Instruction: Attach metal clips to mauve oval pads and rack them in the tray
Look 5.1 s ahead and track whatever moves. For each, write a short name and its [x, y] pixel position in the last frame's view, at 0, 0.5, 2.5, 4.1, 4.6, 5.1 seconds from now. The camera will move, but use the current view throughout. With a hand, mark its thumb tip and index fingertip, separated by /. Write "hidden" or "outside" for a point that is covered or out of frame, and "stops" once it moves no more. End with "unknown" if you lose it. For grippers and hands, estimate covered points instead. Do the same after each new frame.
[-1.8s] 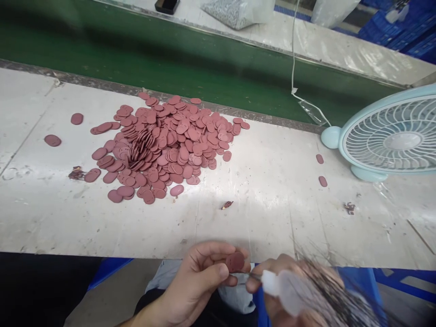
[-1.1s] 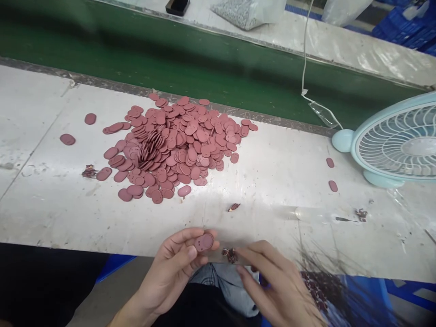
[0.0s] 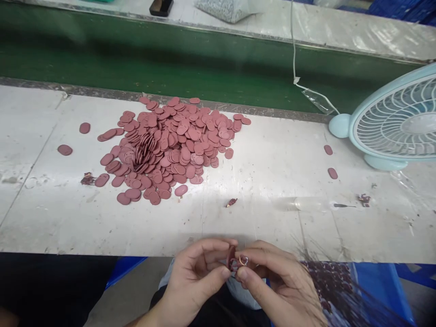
mauve oval pad: [231, 256] [232, 257] hidden [345, 304] [351, 306] hidden
metal clip with ring: [240, 263] [244, 257] hidden [345, 301] [352, 304] hidden
left hand: [227, 269]/[226, 252] [231, 269]/[227, 260] [212, 218]/[204, 186] unknown

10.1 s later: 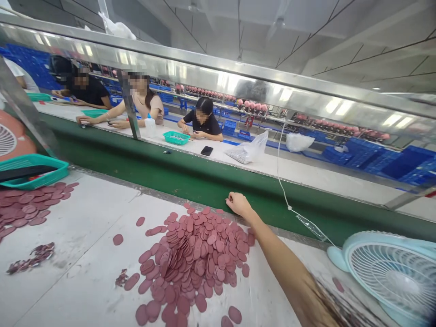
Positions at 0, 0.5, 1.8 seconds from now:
bunch of metal clips: [230, 201] [276, 280] [302, 318]
right hand: [226, 201]/[229, 198] [270, 275]/[274, 276] outside

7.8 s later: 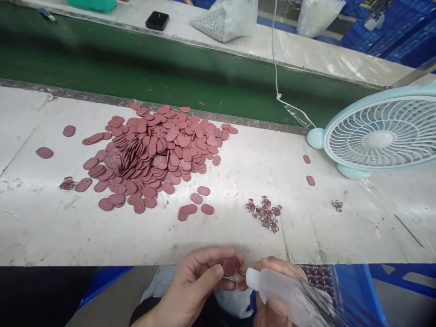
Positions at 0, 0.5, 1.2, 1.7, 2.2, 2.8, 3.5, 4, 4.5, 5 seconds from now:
clear glue bottle: hidden hidden [269, 283] [327, 227] stops
mauve oval pad: [231, 266] [230, 264] [230, 264] [224, 261] [219, 257] [227, 261] [229, 264] [225, 265] [226, 263] [228, 262]
metal clip with ring: hidden hidden hidden hidden [275, 226] [279, 273] [239, 267] [234, 262] stops
left hand: [228, 265]/[234, 254] [225, 262]/[232, 252] [223, 263]/[230, 253] [218, 256]/[225, 248] [214, 252]/[220, 243] [222, 262]/[228, 251] [227, 271]/[228, 254] [224, 267]/[223, 273] [223, 266]/[223, 269] [225, 266]/[226, 272]

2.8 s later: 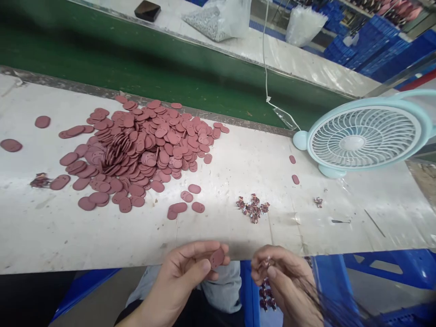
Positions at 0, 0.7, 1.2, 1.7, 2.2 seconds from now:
metal clip with ring: [266, 265] [228, 262] [224, 257] stops
left hand: [212, 258]/[217, 247] [216, 267]/[217, 250] [214, 262]/[212, 269] [213, 261]/[213, 265] [214, 261]/[216, 267]
right hand: [265, 261]/[258, 253] [226, 265]/[224, 263] [222, 261]/[222, 264] [224, 265]/[222, 261] [226, 263]/[224, 260]

